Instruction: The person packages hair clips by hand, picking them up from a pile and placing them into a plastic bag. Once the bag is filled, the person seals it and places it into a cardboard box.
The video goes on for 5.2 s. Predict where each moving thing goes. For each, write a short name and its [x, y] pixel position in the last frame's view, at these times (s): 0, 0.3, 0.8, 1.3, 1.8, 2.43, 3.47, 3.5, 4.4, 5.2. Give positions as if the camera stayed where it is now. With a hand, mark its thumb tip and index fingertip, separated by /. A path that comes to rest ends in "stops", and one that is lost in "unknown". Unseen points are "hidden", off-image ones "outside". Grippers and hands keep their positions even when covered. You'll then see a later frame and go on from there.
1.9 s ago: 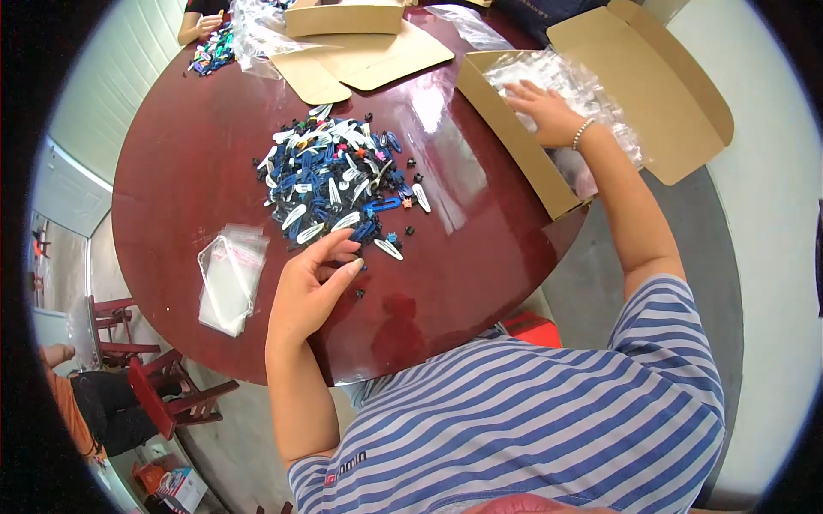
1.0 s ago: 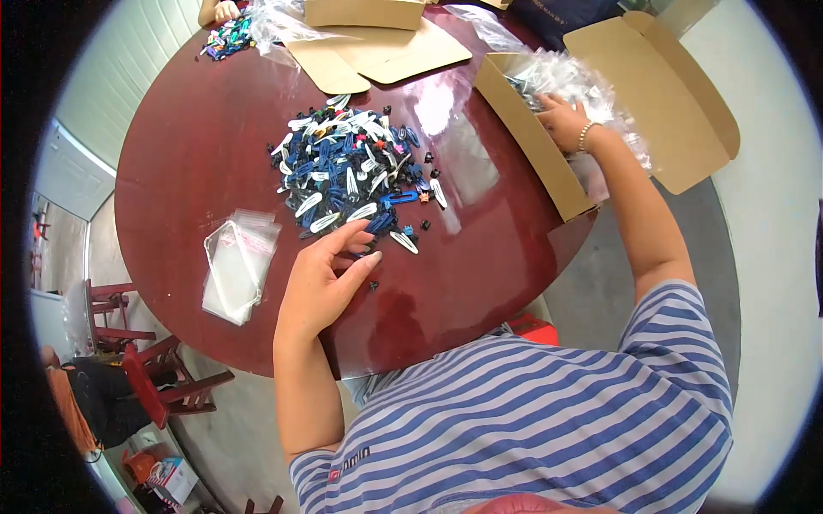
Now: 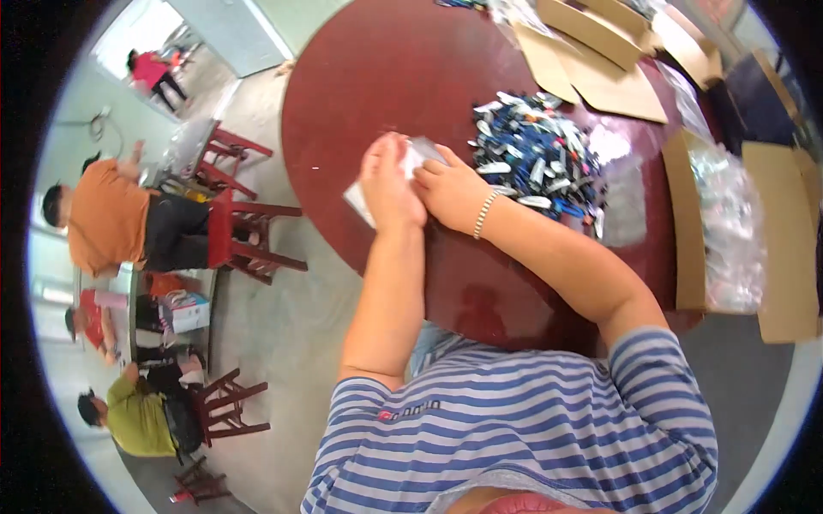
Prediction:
clear plastic bag: [414, 157] [417, 161] [479, 186] [513, 189] [507, 203] [519, 196] [531, 204] [533, 204] [526, 196] [521, 210]
left hand: [386, 141]/[391, 135] [405, 142]/[407, 134] [431, 136]/[433, 137] [492, 182]/[492, 189] [493, 180]/[499, 187] [502, 230]/[522, 199] [511, 256]/[534, 226] [511, 257]/[534, 228] [511, 232]/[521, 205] [518, 235]/[522, 208]
right hand: [426, 199]/[428, 194] [434, 190]/[433, 191] [514, 167]/[518, 170] [519, 166]/[518, 154] [517, 189]/[518, 177] [518, 189]/[522, 181] [511, 237]/[506, 233] [513, 237]/[506, 233] [551, 225]/[554, 207] [534, 200]/[529, 189]

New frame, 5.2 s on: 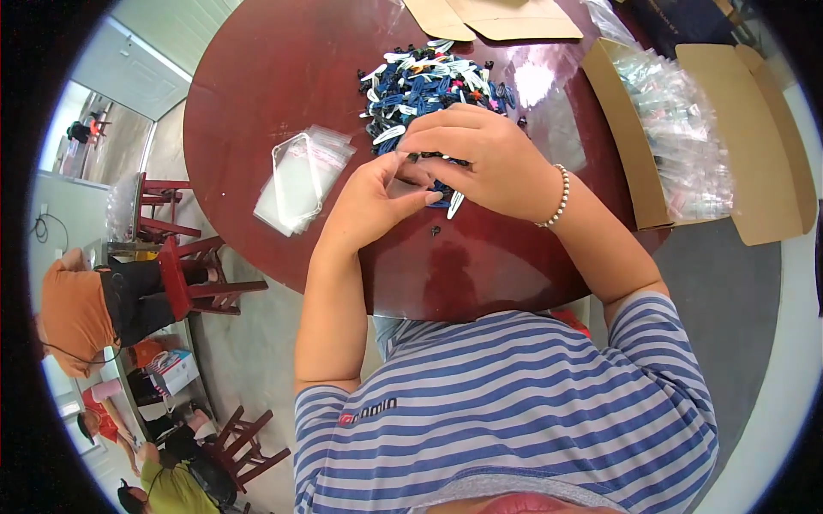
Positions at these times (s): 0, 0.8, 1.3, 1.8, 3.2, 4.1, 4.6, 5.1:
clear plastic bag: [406, 175] [399, 165] [374, 149] [391, 159] [373, 141] [389, 149] [473, 98] [646, 59]
white snap hair clip: [455, 203] [455, 203] [455, 203] [455, 203] hidden [397, 157] [549, 82] [646, 54]
white snap hair clip: hidden hidden [437, 156] [437, 156] [434, 156] [388, 157] [529, 84] [636, 50]
small black claw clip: hidden hidden hidden [456, 153] hidden hidden hidden [640, 74]
left hand: [431, 197]/[430, 168] [430, 196]/[434, 168] [401, 155]/[409, 142] [407, 159]/[421, 153] [392, 145]/[397, 131] [412, 177]/[417, 142] [415, 174]/[422, 143] [421, 183]/[429, 158]
right hand: [427, 158]/[416, 147] [422, 171]/[406, 162] [483, 195]/[477, 185] [463, 164]/[460, 148] [447, 158]/[449, 154] [409, 115]/[403, 89] [482, 92]/[486, 89] [665, 53]/[665, 54]

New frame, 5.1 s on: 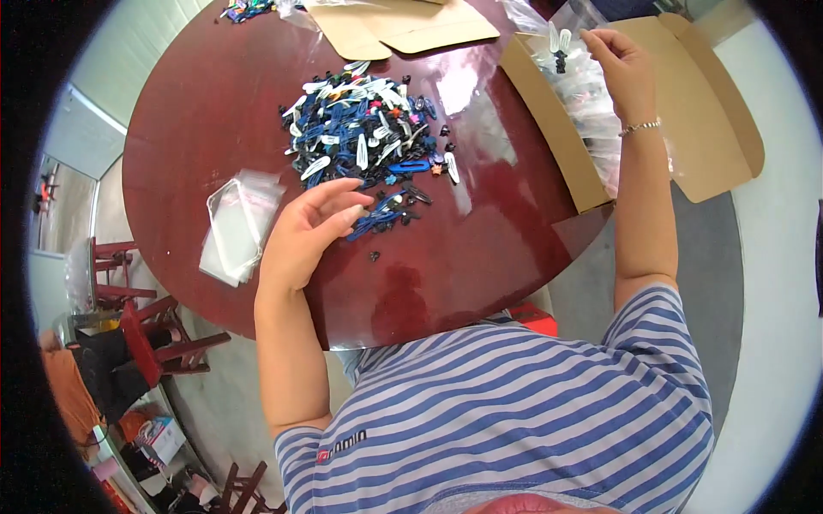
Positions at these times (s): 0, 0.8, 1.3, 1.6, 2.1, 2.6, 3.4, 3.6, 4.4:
clear plastic bag: [243, 222] [243, 222] [238, 206] [260, 226] [313, 205] [326, 206] [322, 169] [328, 196] [318, 184]
left hand: [353, 211]/[357, 184] [204, 195]/[212, 189] [203, 194]/[207, 188] [238, 174]/[244, 170] [331, 190]/[338, 184] [331, 189]/[336, 192] [342, 187]/[274, 130] [356, 198]/[326, 148] [343, 194]/[321, 170]
right hand: [585, 36]/[585, 37] [380, 169]/[371, 150] [276, 226]/[276, 220] [288, 202]/[284, 198] [356, 172]/[359, 172] [356, 181]/[346, 151] [358, 140]/[344, 140] [348, 161]/[329, 181] [447, 145]/[438, 123]

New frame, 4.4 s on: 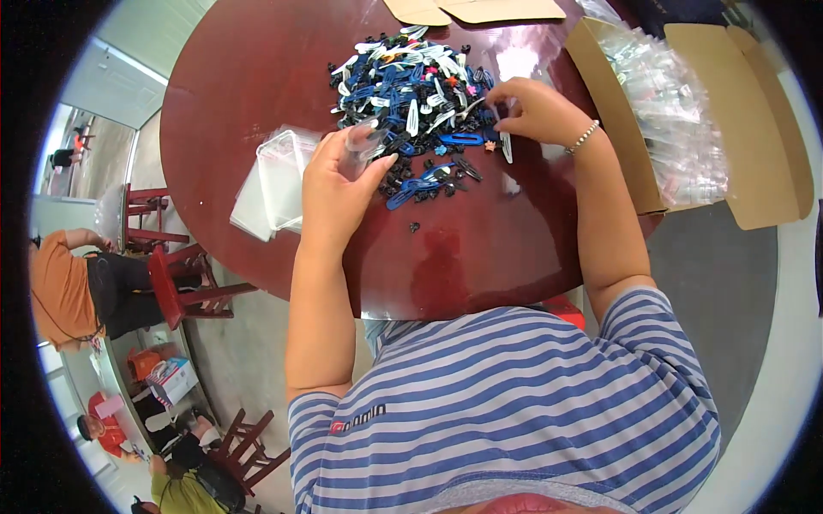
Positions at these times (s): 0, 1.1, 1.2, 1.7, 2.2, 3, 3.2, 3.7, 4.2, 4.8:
clear plastic bag: [361, 148] [368, 150] [373, 152] [365, 163] [365, 170] [364, 179] [373, 182] [364, 169] [362, 175] [344, 140]
small black claw clip: hidden hidden hidden hidden hidden [373, 170] [375, 165] [380, 152] [378, 166] [380, 166]
left hand: [388, 160]/[368, 133] [392, 162]/[375, 136] [392, 163]/[379, 137] [406, 183]/[401, 145] [408, 202]/[414, 163] [395, 201]/[410, 157] [410, 197]/[420, 172] [397, 170]/[409, 156] [401, 176]/[414, 153] [361, 166]/[385, 135]
right hand: [502, 122]/[495, 98] [476, 127]/[478, 122] [473, 127]/[475, 121] [382, 139]/[383, 132] [381, 142]/[378, 135] [378, 148]/[366, 144] [385, 141]/[374, 134] [385, 159]/[374, 151] [395, 162]/[376, 155] [375, 188]/[351, 156]

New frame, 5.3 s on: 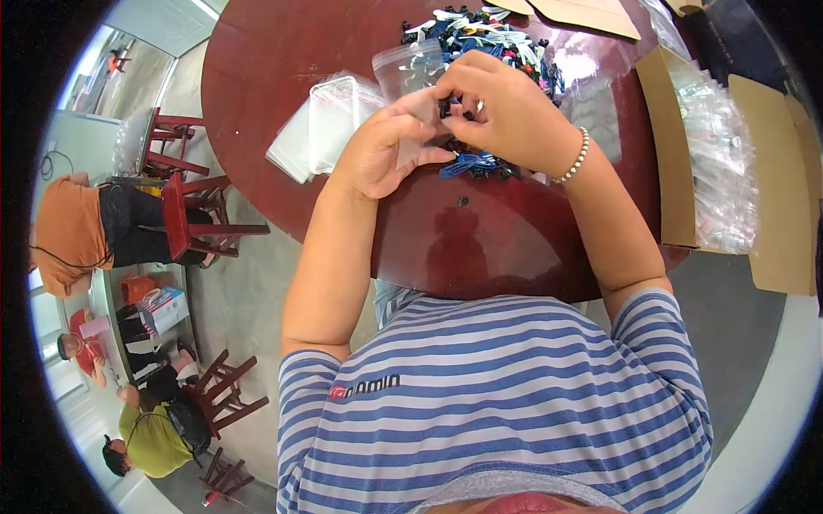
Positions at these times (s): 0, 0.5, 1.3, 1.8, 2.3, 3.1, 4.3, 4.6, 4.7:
clear plastic bag: [411, 90] [433, 91] [428, 89] [528, 155] [511, 151] [516, 121] [511, 105] [503, 113] [503, 112]
left hand: [427, 121]/[457, 93] [442, 113]/[460, 107] [448, 138]/[466, 122] [445, 118]/[451, 115] [468, 140]/[465, 126] [499, 116]/[501, 118] [488, 134]/[489, 129] [475, 134]/[489, 105] [473, 138]/[488, 105]
right hand: [455, 117]/[446, 96] [473, 85]/[475, 66] [446, 116]/[444, 94] [483, 82]/[485, 60] [521, 134]/[522, 106] [543, 95]/[548, 92] [517, 126]/[519, 116] [496, 158]/[485, 134] [492, 163]/[480, 136]

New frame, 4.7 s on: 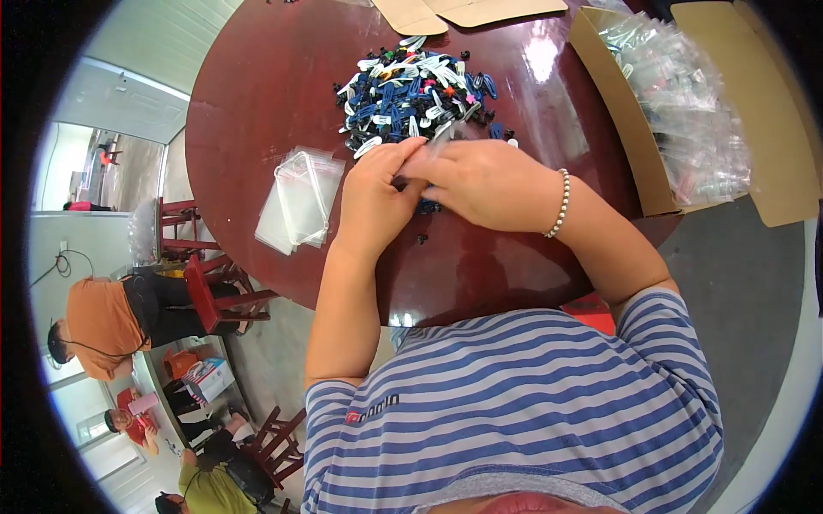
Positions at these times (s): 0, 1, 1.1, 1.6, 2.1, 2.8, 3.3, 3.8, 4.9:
clear plastic bag: [435, 144] [387, 172] [384, 172] [382, 177] [381, 175] [385, 172] [360, 169] [341, 157] [359, 153]
left hand: [418, 176]/[420, 142] [399, 196]/[378, 177] [397, 194]/[376, 177] [395, 193]/[375, 175] [394, 191]/[375, 175] [401, 189]/[381, 169] [394, 190]/[381, 163] [372, 168]/[363, 165] [382, 171]/[372, 166]
right hand: [436, 196]/[417, 176] [503, 126]/[500, 106] [516, 129]/[519, 115] [487, 123]/[485, 111] [477, 121]/[475, 112] [424, 167]/[408, 154] [375, 177]/[350, 178] [436, 172]/[441, 164] [441, 168]/[442, 159]

